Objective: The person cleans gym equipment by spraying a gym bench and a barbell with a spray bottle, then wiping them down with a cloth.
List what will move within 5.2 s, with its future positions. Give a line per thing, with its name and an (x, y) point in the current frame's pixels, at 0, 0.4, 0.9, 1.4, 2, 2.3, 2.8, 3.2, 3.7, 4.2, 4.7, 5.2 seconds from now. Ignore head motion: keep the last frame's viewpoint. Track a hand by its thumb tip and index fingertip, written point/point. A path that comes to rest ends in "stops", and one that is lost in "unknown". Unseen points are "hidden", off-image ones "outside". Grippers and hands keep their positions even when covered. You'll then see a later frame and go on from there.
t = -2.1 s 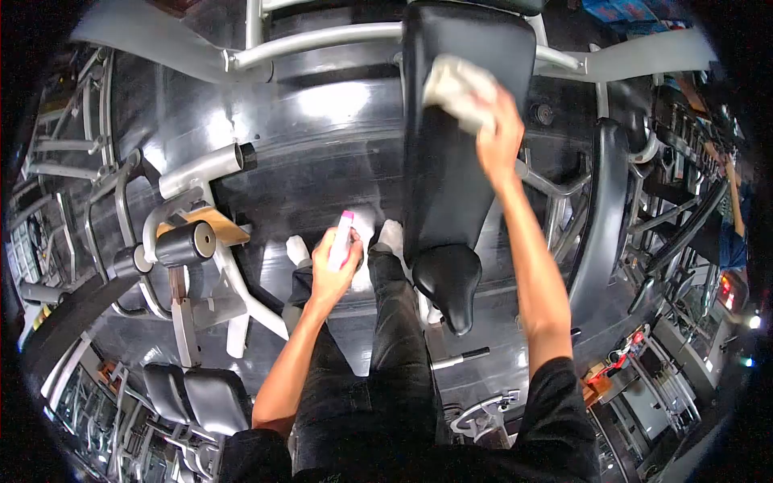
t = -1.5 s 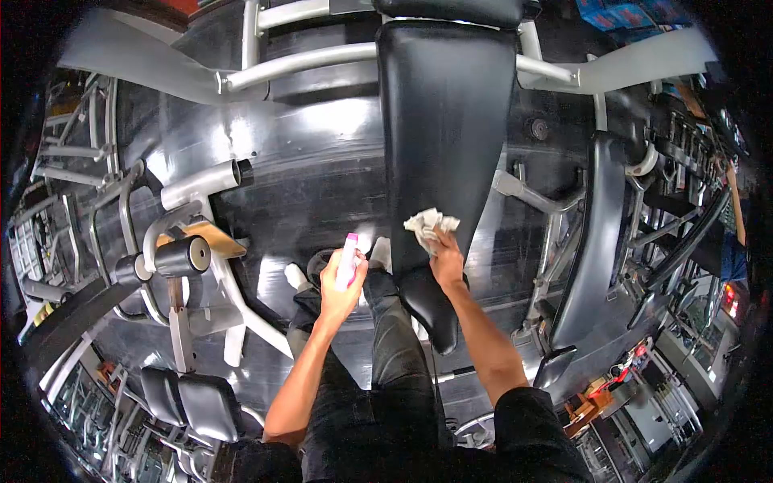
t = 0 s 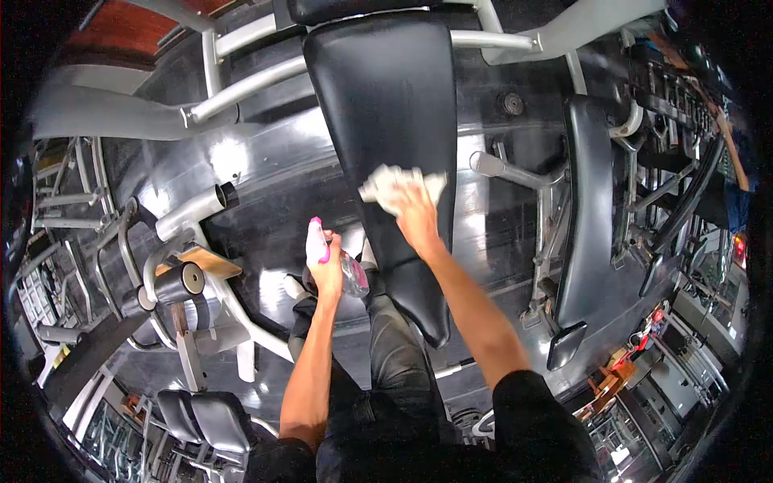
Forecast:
pink and white spray bottle: (321, 245) (347, 221) (354, 252) (348, 259) (339, 258) (340, 261) (330, 270) (330, 273) (298, 295) stops
white cleaning cloth: (401, 187) (448, 58) (419, 221) (437, 37) (472, 162) (444, 129) (446, 191) (448, 201) (420, 154) (442, 134) (416, 214) (413, 68)
left hand: (337, 235)/(316, 219) (364, 220)/(357, 209) (372, 254)/(367, 246) (367, 260)/(362, 249) (361, 258)/(355, 250) (359, 260)/(352, 251) (350, 272)/(344, 262) (347, 276)/(342, 262) (315, 297)/(309, 286) (321, 297)/(314, 286) (320, 292)/(313, 280) (318, 290)/(312, 283)
right hand: (406, 209)/(393, 198) (450, 100)/(446, 73) (437, 239)/(429, 225) (447, 80)/(443, 57) (471, 160)/(479, 147) (435, 169)/(434, 146) (460, 182)/(461, 175) (425, 229)/(433, 205) (422, 169)/(427, 145) (441, 131)/(483, 129) (419, 237)/(412, 207) (417, 93)/(421, 57)

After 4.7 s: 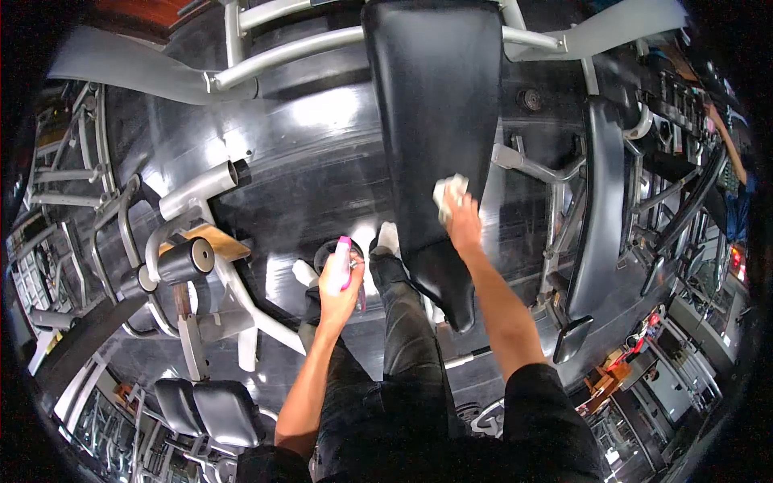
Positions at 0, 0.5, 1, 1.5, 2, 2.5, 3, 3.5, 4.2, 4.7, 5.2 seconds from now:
pink and white spray bottle: (342, 263) (339, 262) (323, 267) (340, 264) (328, 220) (330, 279) (321, 278) (312, 280) (307, 287) (303, 289) (314, 289)
white cleaning cloth: (449, 194) (471, 49) (450, 228) (434, 113) (438, 173) (407, 180) (352, 83) (395, 232) (409, 223) (368, 137) (401, 242)
left hand: (360, 266)/(354, 253) (359, 263)/(353, 256) (342, 268)/(335, 260) (356, 263)/(351, 255) (341, 227)/(337, 219) (344, 281)/(339, 276) (334, 278)/(328, 269) (324, 282)/(319, 275) (317, 290)/(313, 282) (314, 292)/(309, 282) (326, 292)/(322, 282)
right hand: (450, 218)/(447, 187) (471, 72)/(481, 39) (458, 221)/(466, 211) (432, 139)/(423, 107) (445, 176)/(450, 155) (419, 199)/(400, 184) (371, 102)/(353, 82) (402, 235)/(396, 224) (396, 241)/(395, 229) (387, 165)/(361, 149) (413, 243)/(405, 234)

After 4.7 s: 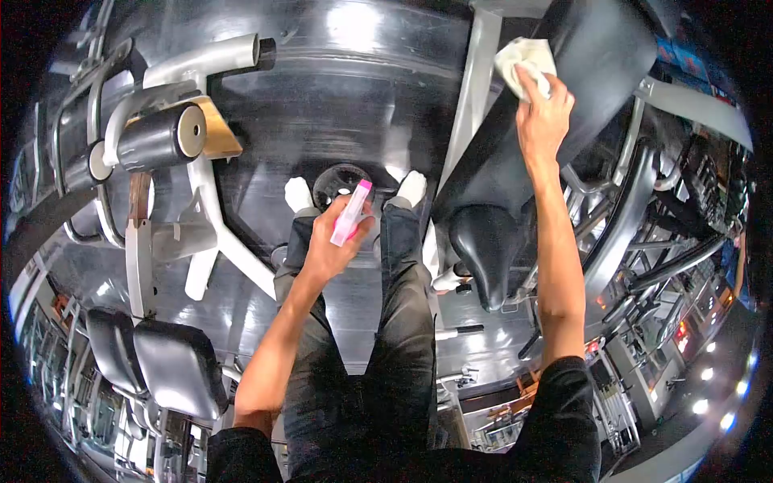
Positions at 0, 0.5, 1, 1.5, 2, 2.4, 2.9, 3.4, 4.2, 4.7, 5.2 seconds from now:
pink and white spray bottle: (351, 214) (376, 218) (436, 223) (457, 213) (485, 216) (502, 213) (510, 211) (524, 214) (556, 213) (525, 230) (453, 287)
white cleaning cloth: (525, 64) (462, 192) (512, 146) (605, 79) (487, 202) (587, 96) (567, 165) (513, 196) (534, 185) (538, 183) (494, 259)
left hand: (368, 222)/(366, 206) (394, 228)/(391, 211) (453, 234)/(452, 220) (473, 224)/(471, 208) (498, 229)/(498, 215) (513, 225)/(514, 210) (520, 223)/(521, 210) (531, 227)/(532, 213) (562, 222)/(566, 210) (535, 242)/(537, 227) (464, 296)/(464, 283)
right hand: (525, 103)/(515, 71) (475, 198)/(471, 184) (506, 168)/(514, 153) (596, 93)/(617, 84) (496, 203)/(500, 194) (577, 115)/(593, 102) (570, 174)/(578, 162) (507, 209)/(515, 196) (528, 197)/(537, 186) (531, 196)/(538, 185) (502, 250)/(500, 239)

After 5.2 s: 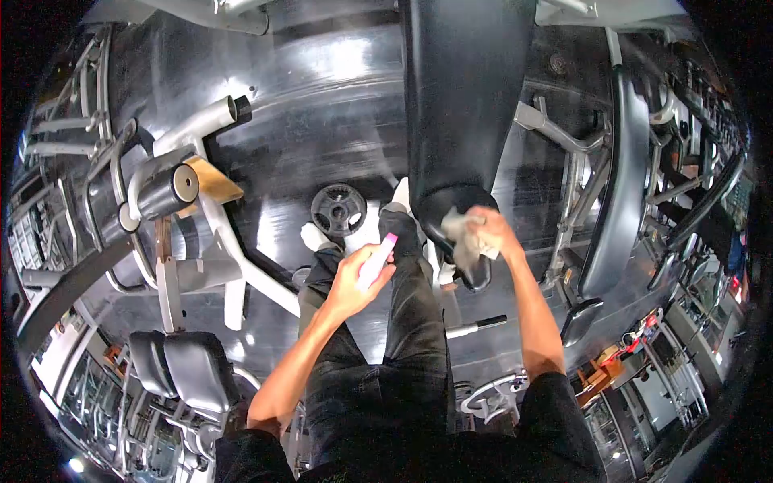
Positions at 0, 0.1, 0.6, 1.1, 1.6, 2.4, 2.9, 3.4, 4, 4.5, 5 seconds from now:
pink and white spray bottle: (378, 260) (379, 265) (407, 271) (393, 318) (406, 330) (427, 292) (455, 300) (446, 303) (445, 306) (442, 308) (439, 317)
white cleaning cloth: (465, 235) (475, 187) (479, 233) (469, 238) (468, 236) (466, 234) (461, 231) (430, 219) (425, 209) (408, 221) (460, 280)
left hand: (393, 267)/(390, 254) (393, 274)/(390, 258) (421, 277)/(419, 268) (408, 323)/(403, 314) (420, 334)/(417, 326) (444, 295)/(438, 287) (470, 294)/(462, 289) (461, 300)/(453, 295) (460, 302)/(453, 296) (458, 303)/(452, 299) (455, 311)/(447, 307)
right hand: (470, 224)/(468, 214) (481, 199)/(483, 183) (475, 258)/(475, 238) (474, 257)/(475, 244) (472, 254)/(474, 240) (469, 254)/(471, 237) (470, 242)/(470, 227) (449, 227)/(433, 226) (429, 217)/(417, 213) (425, 226)/(412, 222) (483, 280)/(469, 280)

